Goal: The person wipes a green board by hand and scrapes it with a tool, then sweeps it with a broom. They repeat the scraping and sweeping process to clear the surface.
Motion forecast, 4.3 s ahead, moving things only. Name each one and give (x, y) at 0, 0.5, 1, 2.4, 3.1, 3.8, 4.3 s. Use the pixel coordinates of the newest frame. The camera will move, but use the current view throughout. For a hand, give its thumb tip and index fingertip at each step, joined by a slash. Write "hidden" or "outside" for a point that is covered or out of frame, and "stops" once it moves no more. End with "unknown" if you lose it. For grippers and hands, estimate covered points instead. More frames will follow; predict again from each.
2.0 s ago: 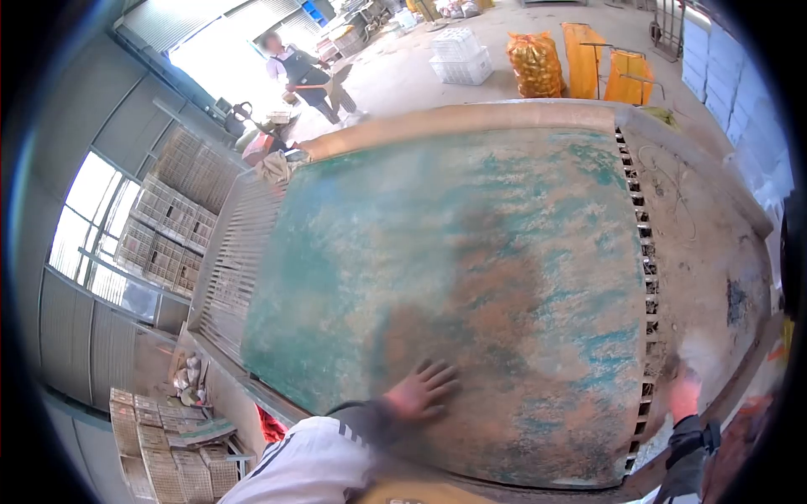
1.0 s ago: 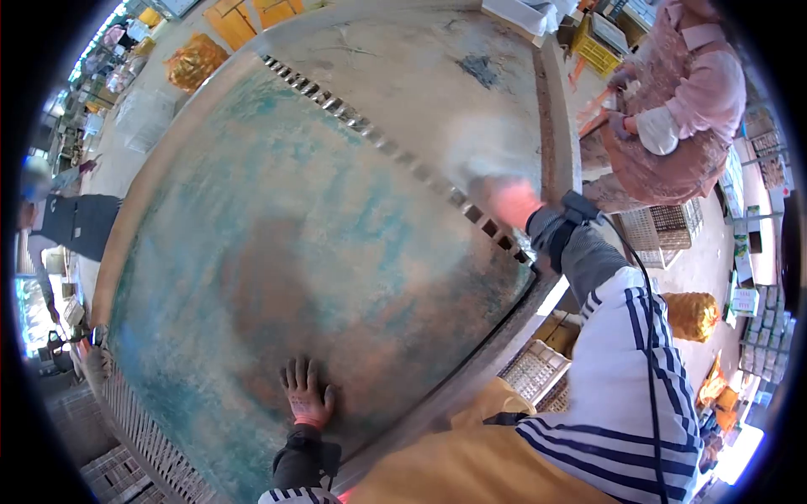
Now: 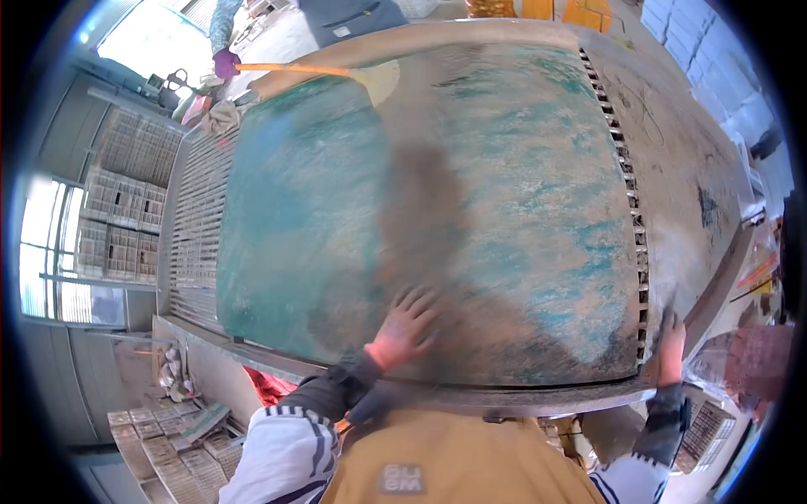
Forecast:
metal scraping knife: (670, 309) (540, 400) (412, 438) (429, 488) stops
left hand: (429, 335)/(436, 308) (244, 348)/(243, 340) (231, 327)/(235, 330) (227, 330)/(229, 328) stops
right hand: (669, 310)/(665, 314) (542, 402)/(538, 401) (401, 448)/(413, 443) (423, 496)/(431, 485) stops

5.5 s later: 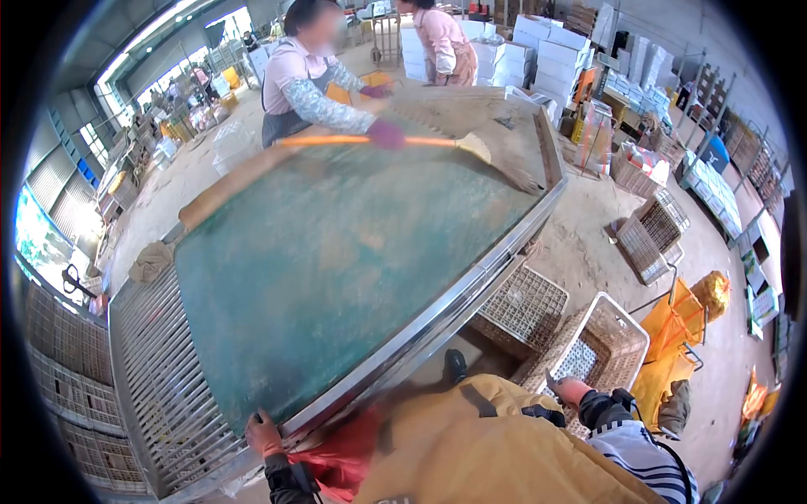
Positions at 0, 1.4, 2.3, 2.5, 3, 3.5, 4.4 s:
metal scraping knife: (551, 381) hidden (564, 321) (559, 243) (433, 225) (380, 245) (385, 243)
left hand: (261, 408)/(263, 419) (260, 410)/(261, 416) (259, 408)/(262, 417) (263, 378)/(262, 380) (380, 259)/(362, 249) (379, 256)/(359, 247) (380, 257)/(368, 254)
right hand: (561, 392)/(548, 376) (548, 398)/(547, 391) (567, 324)/(562, 328) (564, 247)/(557, 252) (448, 223)/(446, 223) (390, 243)/(388, 242) (393, 234)/(393, 231)

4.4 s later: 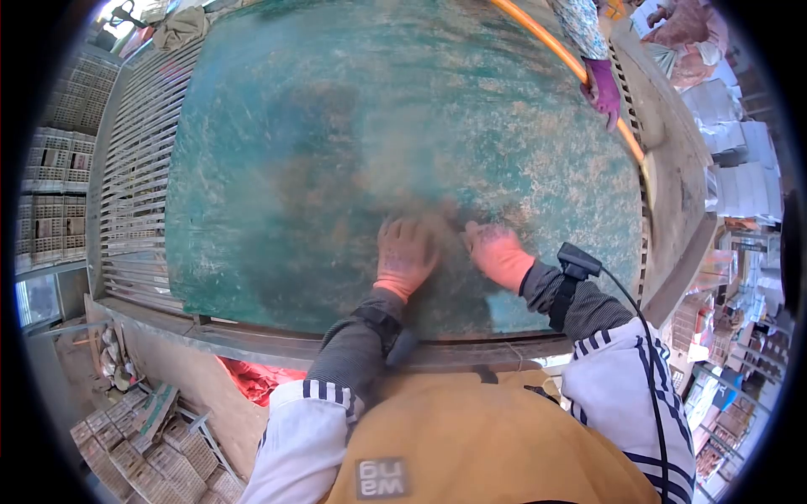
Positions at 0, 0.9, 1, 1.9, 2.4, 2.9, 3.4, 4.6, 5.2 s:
metal scraping knife: (459, 227) (370, 205) (419, 152) (611, 206) (593, 181) (638, 202) (601, 203) (573, 185) (592, 209)
left hand: (435, 245)/(424, 231) (433, 255)/(425, 240) (433, 247)/(426, 233) (513, 236)/(521, 204) stops
right hand: (478, 226)/(483, 220) (385, 210)/(386, 203) (429, 172)/(432, 168) (608, 210)/(612, 208) (593, 189)/(592, 182) (624, 208)/(626, 210) (609, 207)/(613, 209) (573, 198)/(572, 192) (577, 225)/(581, 219)

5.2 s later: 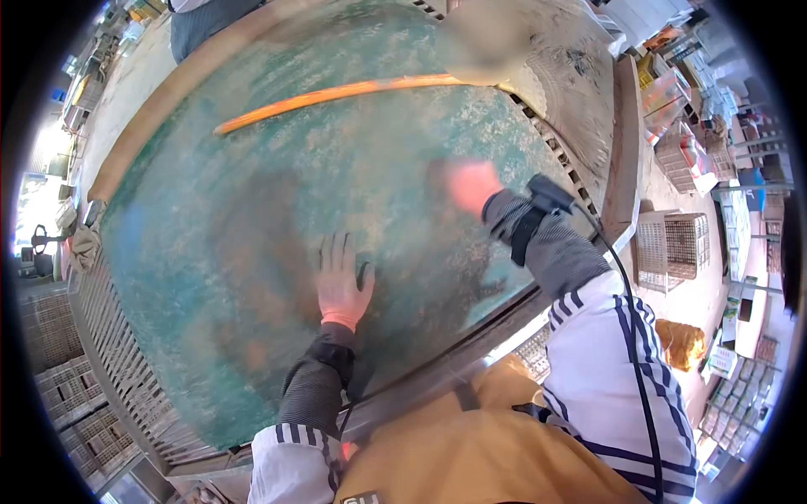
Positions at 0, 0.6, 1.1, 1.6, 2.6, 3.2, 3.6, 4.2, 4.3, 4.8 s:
metal scraping knife: (444, 170) (470, 226) (507, 216) (574, 230) (598, 161) (563, 147) (560, 139) (546, 138) (556, 128) (585, 139)
right hand: (438, 199)/(441, 189) (499, 221)/(502, 217) (513, 226)/(511, 224) (584, 238)/(574, 225) (596, 176)/(596, 174) (573, 168)/(573, 163) (566, 153)/(566, 148) (554, 144)/(554, 138) (560, 141)/(559, 136) (589, 145)/(590, 141)

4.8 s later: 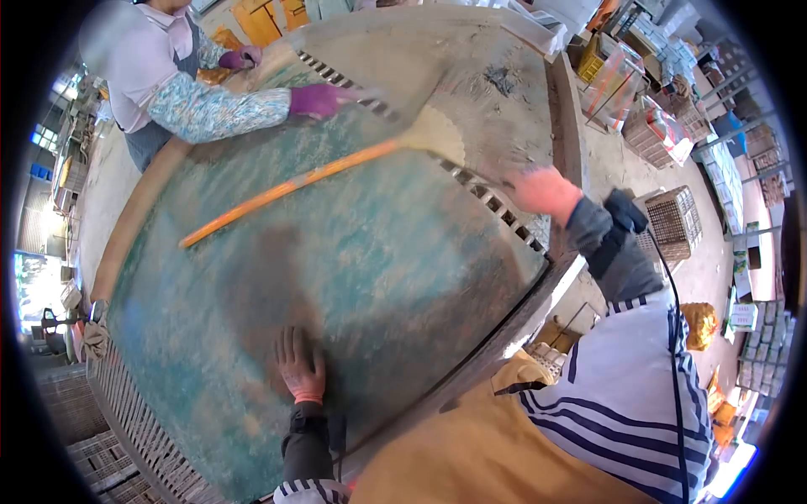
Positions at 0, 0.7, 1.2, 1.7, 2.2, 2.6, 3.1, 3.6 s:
metal scraping knife: (502, 183) (523, 265) (520, 263) (526, 248) (534, 249) (551, 235) (476, 225) (476, 222)
broom with orange handle: (353, 159) (353, 159) (353, 159) (368, 171) (310, 323) (274, 339) (265, 343) (265, 343)
left hand: (316, 352)/(297, 329) (317, 353)/(300, 332) (277, 234)/(260, 205) (280, 254)/(274, 231) (256, 418)/(246, 395) (258, 440)/(242, 421) (366, 359)/(365, 330) (386, 307)/(382, 273)
right hand: (505, 190)/(509, 182) (529, 269)/(536, 255) (522, 302)/(535, 279) (523, 304)/(541, 278) (527, 305)/(545, 281) (540, 258)/(540, 246) (477, 242)/(479, 236) (471, 244)/(478, 237)

